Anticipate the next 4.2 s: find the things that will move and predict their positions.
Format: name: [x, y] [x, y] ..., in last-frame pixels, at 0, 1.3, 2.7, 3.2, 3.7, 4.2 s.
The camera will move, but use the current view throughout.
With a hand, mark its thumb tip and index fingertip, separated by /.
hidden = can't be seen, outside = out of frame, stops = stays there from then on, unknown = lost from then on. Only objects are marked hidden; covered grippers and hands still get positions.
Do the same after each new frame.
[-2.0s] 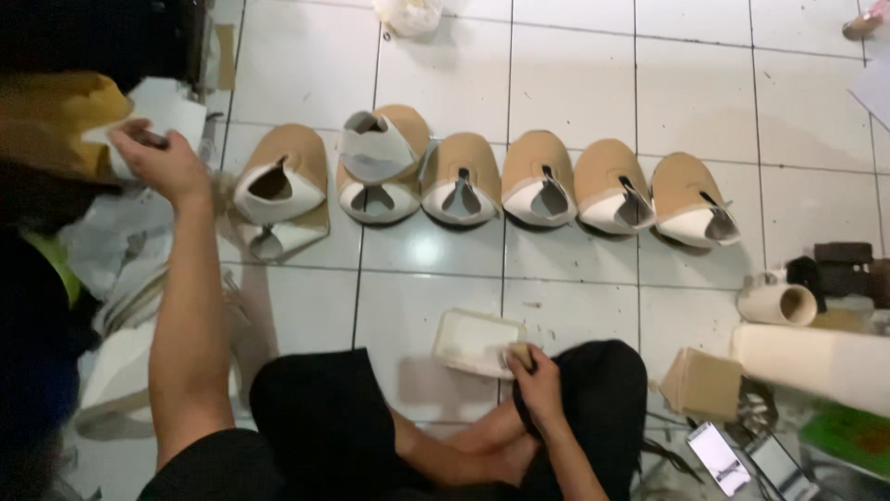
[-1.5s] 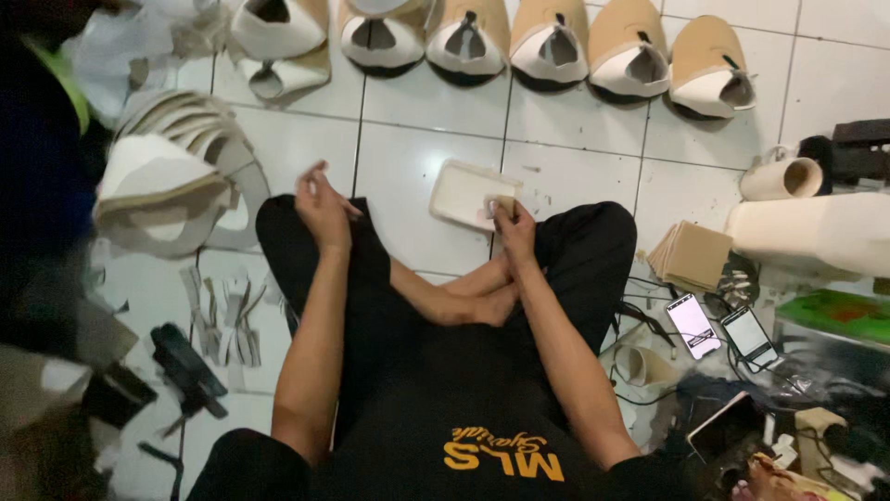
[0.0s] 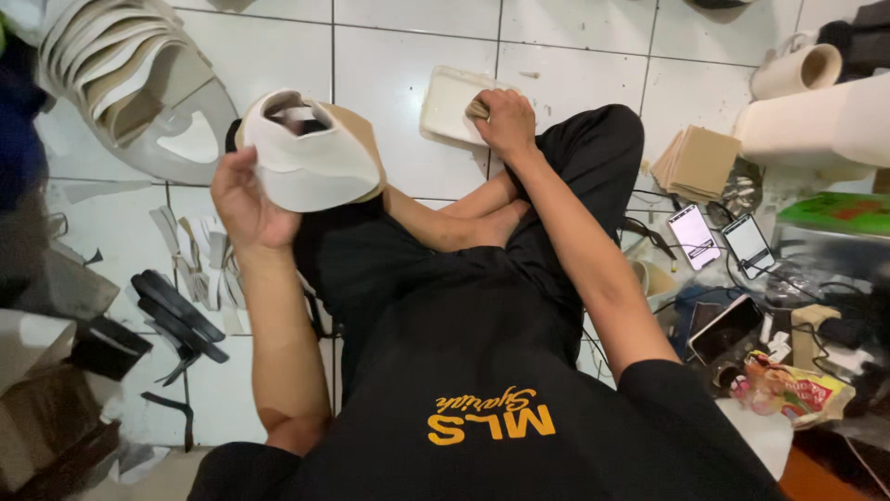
tan and white shoe upper: [309, 153] [343, 97] [392, 108] [395, 102] [404, 114] [416, 114]
small tan glue brush: [478, 109] [499, 98] [475, 103] [444, 176] [471, 117] [503, 99]
left hand: [252, 161]/[275, 118] [359, 119]/[347, 94] [425, 157]/[424, 128] [411, 121]/[419, 107] [430, 138]/[433, 111] [425, 157]/[425, 125]
right hand: [481, 122]/[479, 112] [489, 107]/[500, 93] [471, 118]/[462, 102] [450, 181]/[443, 180] [467, 121]/[465, 110] [512, 103]/[494, 97]

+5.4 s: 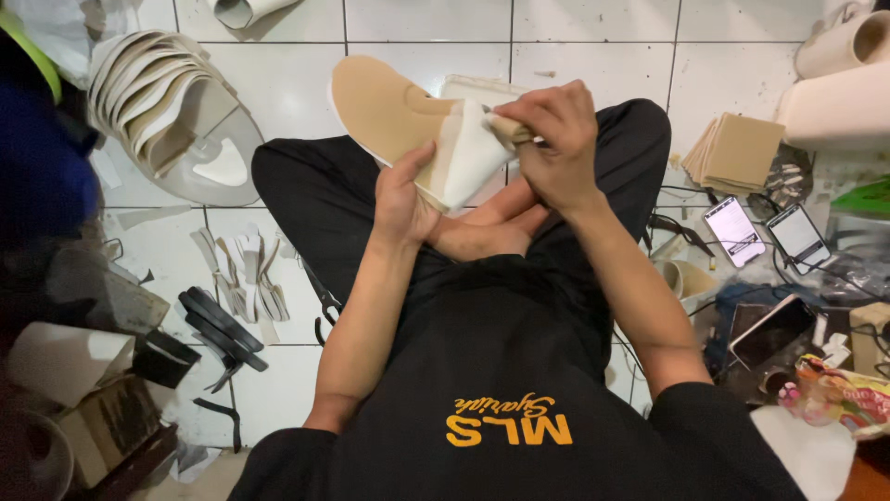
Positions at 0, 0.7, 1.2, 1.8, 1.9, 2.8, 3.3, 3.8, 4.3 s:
tan and white shoe upper: [420, 129] [425, 129] [433, 135] [429, 130] [431, 126] [401, 132] [392, 134] [398, 125] [409, 114]
small tan glue brush: [508, 128] [523, 128] [528, 140] [503, 149] [469, 199] [526, 71] [496, 104] [494, 135] [501, 127]
left hand: [426, 148]/[427, 123] [444, 174]/[441, 138] [446, 181]/[445, 148] [441, 150]/[440, 132] [431, 136]/[434, 118] [367, 132]/[403, 112] [376, 167]/[384, 126] [417, 174]/[406, 124] [424, 162]/[411, 109]
right hand: [503, 127]/[496, 120] [525, 129]/[513, 123] [533, 143]/[513, 137] [520, 161]/[498, 146] [484, 202]/[460, 193] [521, 85]/[521, 63] [502, 108]/[501, 113] [490, 148]/[496, 139] [499, 141]/[504, 135]

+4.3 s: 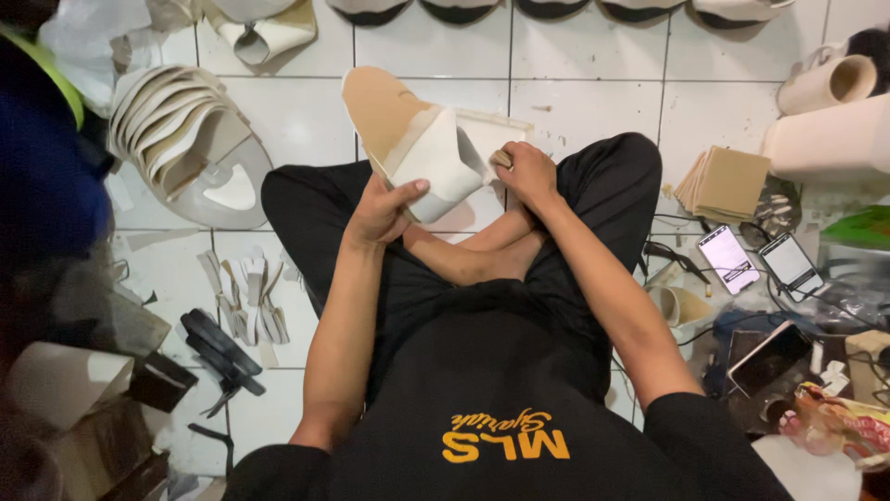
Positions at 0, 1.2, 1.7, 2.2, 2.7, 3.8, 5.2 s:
tan and white shoe upper: [414, 145] [430, 145] [433, 154] [443, 172] [444, 181] [443, 169] [436, 164]
small tan glue brush: [501, 159] [500, 130] [483, 138] [483, 153] [451, 182] [506, 170] [509, 145]
left hand: [427, 190]/[416, 140] [448, 190]/[434, 140] [422, 165]/[436, 143] [441, 187]/[454, 161] [462, 218]/[469, 181] [447, 194]/[440, 158] [469, 208]/[463, 171]
right hand: [499, 172]/[504, 166] [488, 151]/[491, 135] [473, 156]/[466, 138] [487, 163]/[467, 151] [457, 174]/[433, 183] [496, 175]/[497, 159] [498, 158]/[506, 148]

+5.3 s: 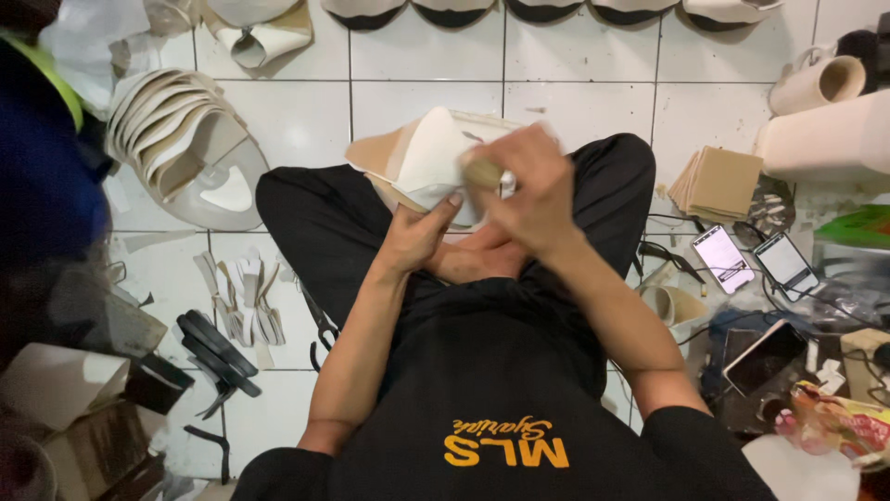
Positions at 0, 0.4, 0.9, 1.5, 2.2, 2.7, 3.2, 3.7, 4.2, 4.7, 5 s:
tan and white shoe upper: [421, 163] [434, 169] [431, 168] [439, 170] [433, 170] [442, 184] [442, 171] [438, 160] [445, 171] [438, 157] [386, 154]
small tan glue brush: [481, 173] [518, 127] [515, 150] [494, 156] [501, 164] [506, 163] [505, 155] [479, 184] [494, 178] [494, 130] [500, 127]
left hand: [458, 210]/[452, 176] [451, 213]/[441, 162] [446, 212]/[434, 164] [452, 218]/[455, 172] [429, 205]/[427, 162] [439, 217]/[440, 175] [446, 212]/[442, 166] [450, 205]/[452, 167] [437, 199]/[439, 161] [429, 188]/[439, 160] [381, 179]/[381, 126]
right hand: [467, 177]/[474, 167] [506, 135]/[510, 131] [501, 154]/[502, 145] [474, 169]/[487, 163] [496, 164]/[489, 163] [504, 167]/[492, 162] [502, 157]/[493, 154] [482, 173]/[471, 179] [502, 180]/[484, 173] [483, 140]/[485, 129] [497, 143]/[499, 126]

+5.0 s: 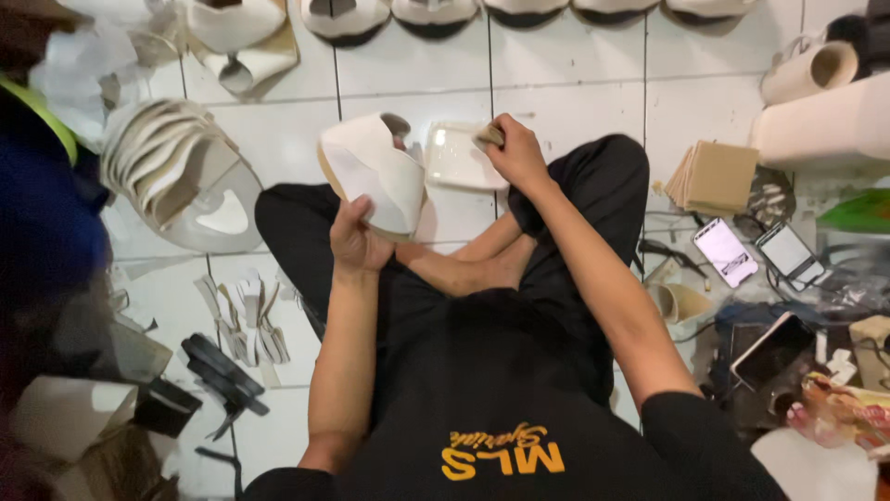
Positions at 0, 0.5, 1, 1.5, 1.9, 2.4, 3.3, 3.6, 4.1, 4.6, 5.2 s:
tan and white shoe upper: [373, 173] [350, 170] [366, 154] [375, 158] [378, 158] [415, 163] [422, 174] [428, 180] [412, 171] [436, 167] [431, 170]
small tan glue brush: [488, 135] [475, 147] [479, 173] [481, 166] [491, 162] [469, 140] [467, 149] [495, 99] [460, 204] [460, 152] [474, 168]
left hand: [370, 198]/[366, 145] [354, 203]/[344, 156] [373, 174]/[356, 134] [345, 180]/[354, 130] [352, 141]/[389, 109] [400, 146]/[434, 124] [433, 191]/[435, 164] [426, 198]/[432, 178] [389, 155]/[433, 137] [400, 159]/[452, 150] [382, 162]/[448, 141]
right hand: [487, 151]/[487, 133] [473, 162]/[481, 149] [475, 187]/[485, 176] [480, 184]/[484, 167] [488, 179]/[496, 167] [459, 159]/[461, 134] [452, 165]/[460, 151] [484, 122]/[487, 120] [461, 202]/[448, 199] [450, 163]/[452, 146] [474, 163]/[465, 162]

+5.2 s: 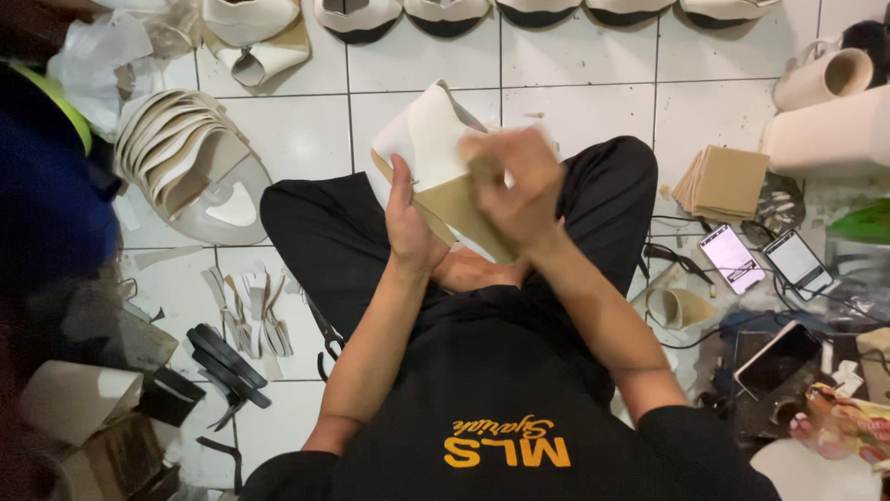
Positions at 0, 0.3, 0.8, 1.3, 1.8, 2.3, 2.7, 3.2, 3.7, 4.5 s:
tan and white shoe upper: [439, 167] [446, 170] [459, 181] [452, 171] [442, 153] [442, 165] [443, 164] [465, 184] [457, 174] [457, 186]
small tan glue brush: [483, 166] [498, 145] [522, 163] [513, 144] [465, 189] [480, 171] [478, 189] [518, 164] [503, 159] [483, 180]
left hand: [391, 157]/[457, 138] [390, 164]/[444, 143] [397, 164]/[449, 145] [411, 168]/[462, 147] [409, 172]/[467, 146] [403, 172]/[460, 146] [398, 170]/[450, 146] [406, 174]/[455, 155] [429, 173]/[479, 169] [440, 174]/[492, 180]
right hand: [483, 161]/[474, 159] [496, 151]/[490, 137] [506, 159]/[511, 147] [491, 148]/[509, 141] [453, 190]/[461, 188] [481, 175]/[482, 176] [474, 192]/[475, 184] [506, 161]/[514, 157] [507, 171]/[500, 155] [498, 183]/[472, 174]

